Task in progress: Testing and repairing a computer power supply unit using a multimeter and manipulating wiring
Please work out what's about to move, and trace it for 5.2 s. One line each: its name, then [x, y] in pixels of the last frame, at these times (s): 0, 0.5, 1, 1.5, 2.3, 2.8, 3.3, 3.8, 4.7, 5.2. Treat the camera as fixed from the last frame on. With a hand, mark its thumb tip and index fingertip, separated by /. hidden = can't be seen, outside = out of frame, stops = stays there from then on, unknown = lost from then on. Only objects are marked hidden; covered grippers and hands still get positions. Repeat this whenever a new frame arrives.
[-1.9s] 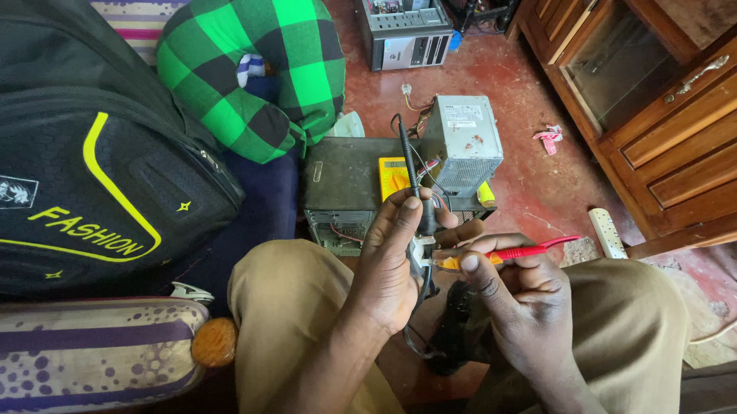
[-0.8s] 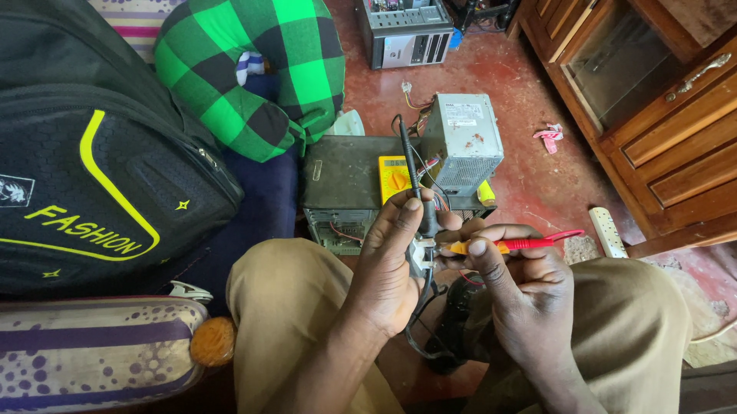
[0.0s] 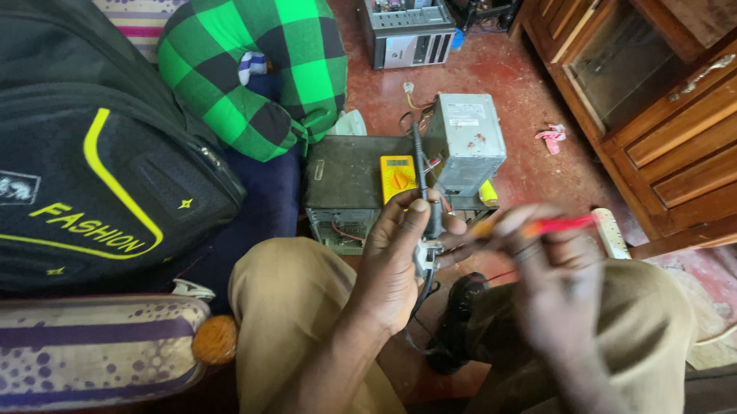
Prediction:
red and orange test probe: [530, 228] [494, 169] [540, 153] [511, 176] [518, 209] [487, 257] [482, 258] [478, 259] [479, 260] [511, 234]
black test probe: [419, 159] [463, 174] [506, 152] [480, 176] [440, 163] [414, 155] [416, 157] [415, 157] [416, 159] [422, 169]
black power cord with plug: [430, 241] [444, 231] [436, 231] [445, 236] [429, 243] [419, 238] [420, 236] [419, 237] [419, 238] [424, 243]
left hand: [425, 207]/[437, 203] [441, 215]/[455, 199] [431, 213]/[448, 206] [442, 219]/[457, 208] [428, 206]/[441, 203] [413, 205]/[423, 198] [413, 204]/[427, 198] [412, 203]/[424, 197] [413, 205]/[425, 198] [415, 212]/[425, 205]
right hand: [510, 222]/[497, 241] [465, 150]/[464, 176] [508, 126]/[497, 152] [482, 153]/[473, 180] [506, 191]/[495, 178] [461, 261]/[456, 249] [468, 254]/[456, 254] [462, 258]/[452, 257] [462, 256]/[451, 260] [504, 225]/[486, 230]

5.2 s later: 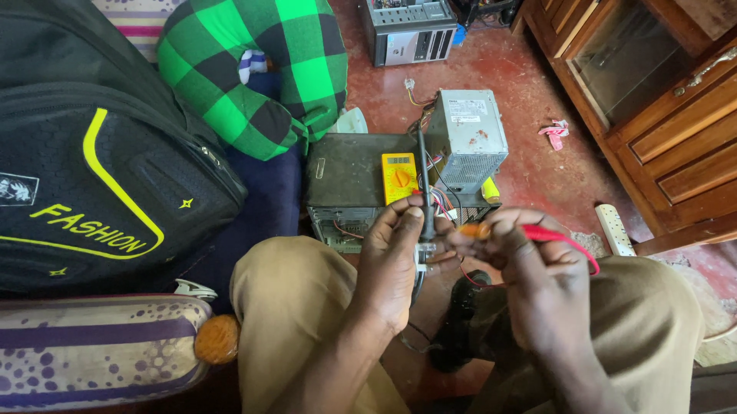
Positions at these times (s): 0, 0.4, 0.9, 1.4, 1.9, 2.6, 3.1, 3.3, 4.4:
red and orange test probe: [512, 232] [504, 190] [531, 187] [509, 192] [490, 191] [548, 177] [510, 194] [508, 204] [499, 217]
black test probe: [423, 167] [456, 188] [528, 171] [510, 180] [520, 170] [534, 156] [496, 184] [487, 194] [481, 197]
black power cord with plug: [425, 241] [445, 248] [411, 245] [382, 108] [431, 131] [366, 96] [356, 182] [352, 179] [363, 129]
left hand: [416, 210]/[426, 203] [435, 227]/[446, 219] [399, 204]/[419, 206] [381, 26]/[386, 66] [479, 150]/[427, 163] [360, 116]/[357, 104] [365, 178]/[351, 174] [376, 181]/[351, 185] [398, 214]/[396, 145]
right hand: [506, 223]/[487, 228] [489, 188]/[467, 180] [512, 168]/[492, 174] [485, 190]/[469, 173] [471, 175]/[455, 195] [524, 147]/[503, 160] [486, 182]/[480, 197] [482, 193]/[478, 208] [474, 210]/[471, 223]

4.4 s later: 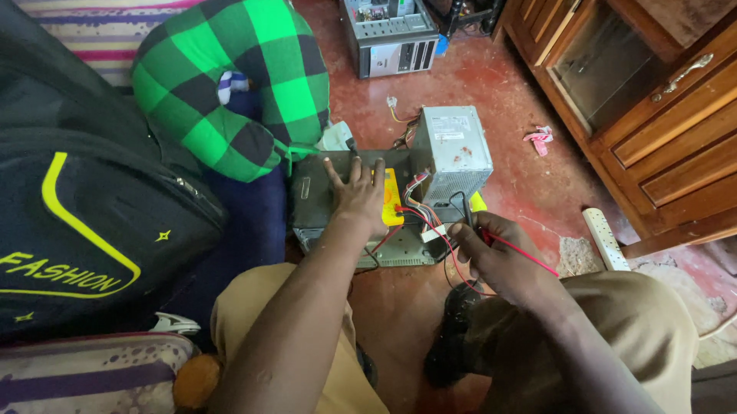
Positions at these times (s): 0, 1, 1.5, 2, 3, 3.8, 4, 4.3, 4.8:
red and orange test probe: [486, 235] [447, 263] [411, 220] [393, 182] hidden [388, 211] stops
black test probe: [466, 215] [416, 211] [393, 208] hidden hidden hidden hidden hidden hidden
yellow multimeter: [389, 197] [351, 197] stops
grey metal power supply unit: [451, 154] [451, 154] [451, 154] [451, 154] [451, 154] [425, 163] [435, 169] [430, 174] [423, 168]
short white wire piece: hidden [393, 185] [394, 158] [375, 177] [371, 156] [382, 176] [385, 175] [371, 161] [352, 169]
left hand: [385, 232]/[380, 162] [381, 183]/[380, 182] [386, 166]/[388, 159] [362, 186]/[368, 186] [372, 166]/[370, 169] [385, 187]/[390, 192] [382, 185]/[381, 191] [364, 171]/[373, 178] [348, 181]/[340, 181]
right hand: [460, 229]/[457, 242] [430, 267]/[432, 265] [394, 219]/[395, 232] [365, 188]/[367, 205] [377, 197]/[388, 201] [447, 148]/[457, 162] [457, 154]/[459, 176] [453, 161]/[459, 165] [343, 232]/[362, 193]

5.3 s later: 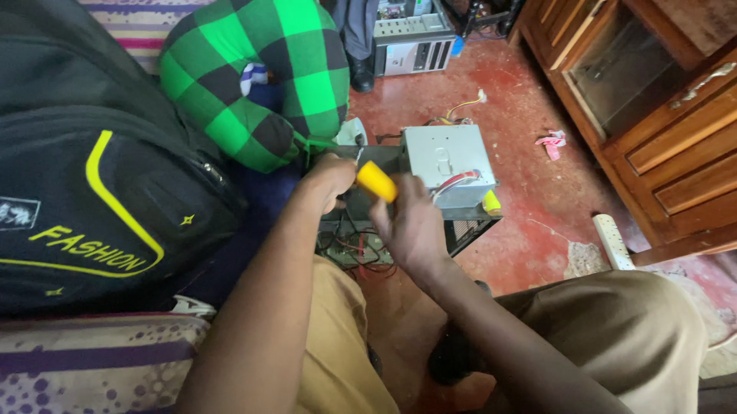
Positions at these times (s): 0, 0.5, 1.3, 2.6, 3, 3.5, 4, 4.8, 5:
red and orange test probe: [406, 207] [406, 207] [406, 207] hidden [250, 217] [272, 241] hidden hidden hidden
yellow multimeter: [378, 183] [350, 61] [254, 100] stops
short white wire piece: [358, 156] [340, 177] [347, 176] [401, 145] [377, 110] [390, 133] [453, 171] [450, 194] [456, 190]
left hand: [360, 161]/[349, 164] [326, 193]/[328, 187] [339, 195]/[336, 182] [384, 152]/[390, 148] [362, 118]/[366, 107] [370, 147]/[383, 134] [435, 169]/[449, 163] [445, 197]/[445, 198] [451, 193]/[452, 189]
right hand: [383, 200]/[391, 184] [377, 69]/[378, 81] [272, 191]/[259, 147] [382, 213]/[382, 213] [340, 217]/[343, 218] [314, 266]/[323, 266] [461, 174]/[459, 185] [460, 199]/[463, 200] [466, 187]/[465, 195]

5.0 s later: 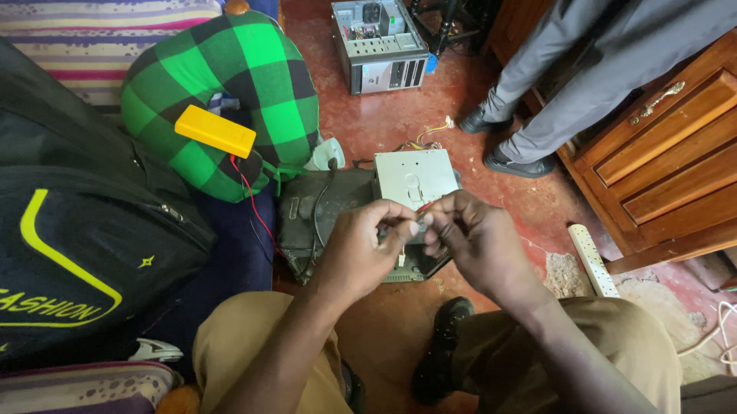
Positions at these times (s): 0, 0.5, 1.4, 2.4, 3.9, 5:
left hand: [411, 226]/[413, 221] [418, 221]/[420, 216] [408, 220]/[413, 219] [416, 214]/[419, 218] [408, 219]/[410, 222] [406, 202]/[413, 207]
right hand: [427, 217]/[428, 225] [433, 208]/[435, 226] [414, 233]/[413, 222] [424, 220]/[427, 220] [426, 225]/[438, 234] [424, 228]/[419, 239]

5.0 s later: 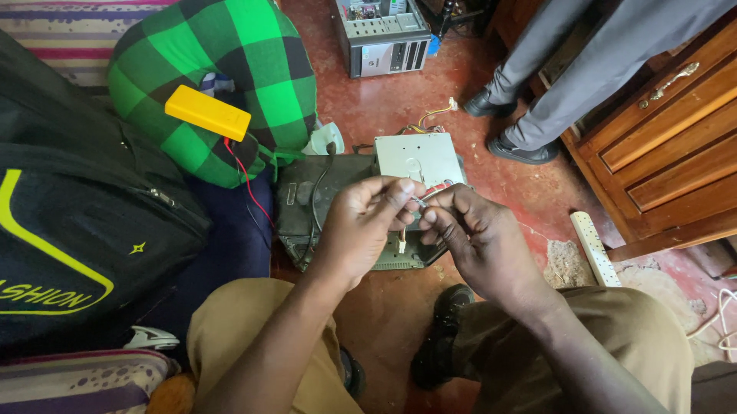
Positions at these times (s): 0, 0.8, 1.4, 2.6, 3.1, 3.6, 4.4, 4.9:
short white wire piece: [419, 202] [416, 198] [426, 206] [429, 196] [421, 199] [436, 224] [427, 210] [436, 208]
left hand: [409, 185]/[416, 191] [404, 178]/[410, 184] [418, 188]/[425, 205] [416, 185]/[423, 201] [416, 191]/[415, 212] [431, 201]/[442, 202] [422, 190]/[420, 202] [433, 196]/[438, 191]
right hand: [427, 212]/[423, 224] [429, 207]/[427, 207] [439, 216]/[440, 220] [435, 198]/[433, 207] [426, 203]/[429, 202] [437, 217]/[427, 219] [419, 227]/[427, 231] [430, 220]/[431, 225]

